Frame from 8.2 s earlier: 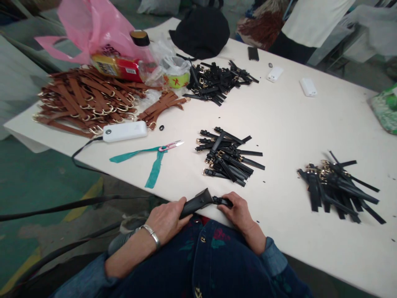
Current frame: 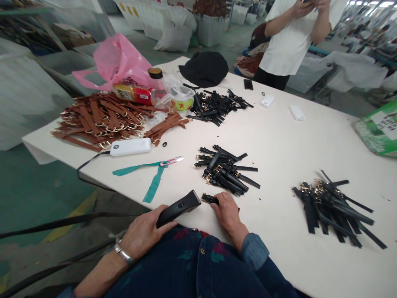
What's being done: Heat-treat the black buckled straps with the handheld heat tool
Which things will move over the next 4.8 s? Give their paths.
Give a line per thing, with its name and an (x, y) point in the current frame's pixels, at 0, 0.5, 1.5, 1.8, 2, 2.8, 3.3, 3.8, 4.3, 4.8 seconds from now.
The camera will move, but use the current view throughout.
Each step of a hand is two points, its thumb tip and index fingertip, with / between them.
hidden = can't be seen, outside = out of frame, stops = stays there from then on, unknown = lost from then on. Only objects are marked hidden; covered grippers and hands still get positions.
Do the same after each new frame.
black handheld heat tool: (178, 209) (196, 208) (205, 203) (200, 202) (201, 209) (199, 210) (197, 213) (192, 215) stops
black strap with gold buckle: (217, 202) (226, 211) (228, 212) (227, 213) (228, 213) (232, 216) (231, 217) (230, 216) stops
left hand: (174, 222)/(171, 212) (191, 218)/(191, 205) (202, 213)/(198, 205) (197, 213)/(192, 205) (198, 220)/(194, 211) (196, 222)/(191, 215) (193, 225)/(190, 217) (188, 227)/(185, 219) (186, 228)/(185, 220) (184, 228)/(184, 221)
right hand: (214, 204)/(215, 201) (218, 216)/(219, 202) (224, 211)/(222, 205) (223, 212)/(222, 207) (223, 212)/(222, 207) (226, 217)/(224, 217) (223, 216)/(222, 209) (219, 212)/(218, 209) stops

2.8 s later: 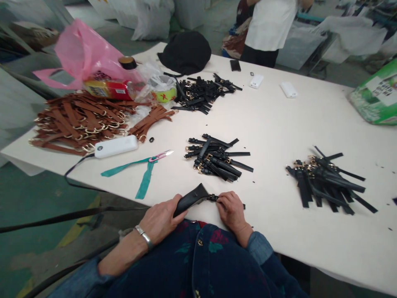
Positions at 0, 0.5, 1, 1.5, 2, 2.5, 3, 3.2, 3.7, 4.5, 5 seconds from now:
black handheld heat tool: (189, 199) (188, 202) (183, 205) (182, 205) (180, 206) (182, 206) (184, 206) (189, 205) (191, 207) (194, 205) (195, 205)
left hand: (186, 211)/(183, 205) (184, 214)/(182, 207) (179, 217)/(178, 210) (177, 218)/(177, 211) (176, 219)/(176, 212) (177, 219)/(177, 210) (179, 220)/(180, 211) (183, 218)/(183, 209) (186, 218)/(185, 211) (190, 217)/(189, 207) (190, 217)/(187, 210)
right hand: (219, 203)/(217, 203) (216, 203)/(215, 196) (212, 199)/(211, 196) (211, 199)/(211, 197) (212, 198)/(211, 198) (209, 198)/(207, 198) (212, 200)/(209, 191) (213, 201)/(209, 196) (213, 196)/(212, 197) (219, 205)/(217, 203) (220, 202)/(219, 203)

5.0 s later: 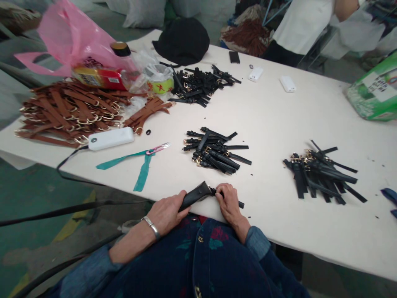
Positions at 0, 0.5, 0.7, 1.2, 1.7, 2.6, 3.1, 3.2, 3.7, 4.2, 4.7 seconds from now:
black handheld heat tool: (194, 196) (193, 196) (195, 196) (195, 193) (197, 191) (196, 188) (200, 186) (197, 188) (201, 184) (197, 190) (199, 187)
left hand: (190, 208)/(186, 201) (189, 208)/(186, 201) (191, 207)/(188, 201) (192, 203)/(188, 196) (194, 201)/(189, 195) (194, 198)/(189, 193) (196, 196)/(193, 190) (193, 199)/(189, 193) (198, 194)/(194, 188) (194, 200)/(190, 195) (197, 197)/(192, 190)

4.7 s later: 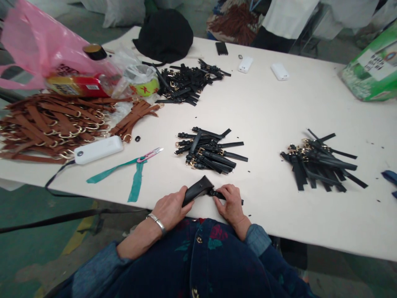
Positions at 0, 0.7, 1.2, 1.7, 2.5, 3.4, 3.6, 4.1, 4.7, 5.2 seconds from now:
black handheld heat tool: (194, 191) (197, 194) (201, 199) (205, 198) (208, 196) (208, 194) (203, 196) (205, 193) (208, 194) (198, 196)
left hand: (193, 202)/(187, 196) (193, 205)/(189, 198) (193, 210)/(193, 201) (198, 206)/(197, 199) (202, 203)/(201, 196) (201, 203)/(201, 195) (198, 204)/(198, 195) (200, 202)/(197, 194) (201, 204)/(200, 195) (192, 206)/(190, 196)

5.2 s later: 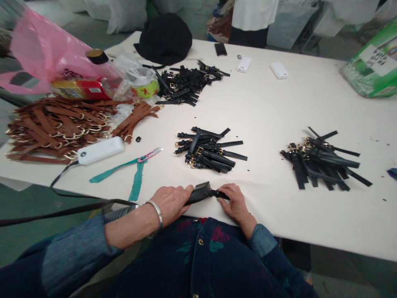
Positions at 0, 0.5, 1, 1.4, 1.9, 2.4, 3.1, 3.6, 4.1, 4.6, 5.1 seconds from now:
black handheld heat tool: (196, 195) (190, 190) (188, 192) (187, 193) (187, 193) (187, 192) (184, 198) (186, 204) (172, 198) (170, 194) (169, 196)
black strap with gold buckle: (225, 196) (223, 195) (220, 194) (221, 195) (220, 197) (217, 196) (322, 159) hidden hidden hidden hidden
black strap with gold buckle: hidden hidden hidden hidden hidden hidden hidden (229, 152) (228, 185) (213, 194) (212, 194)
left hand: (190, 204)/(189, 195) (186, 199)/(182, 191) (185, 203)/(181, 196) (184, 203)/(181, 196) (183, 204)/(180, 196) (184, 202)/(181, 195) (180, 209)/(177, 204) (183, 217)/(180, 212) (167, 210)/(165, 204) (164, 206)/(164, 201) (164, 206)/(163, 201)
right hand: (220, 199)/(218, 190) (220, 199)/(218, 190) (217, 197)/(218, 193) (217, 198)/(216, 193) (214, 199)/(214, 193) (211, 197)/(211, 191) (311, 156)/(323, 148) (228, 151)/(229, 145) (229, 188)/(226, 180) (210, 197)/(209, 189) (208, 197)/(209, 191)

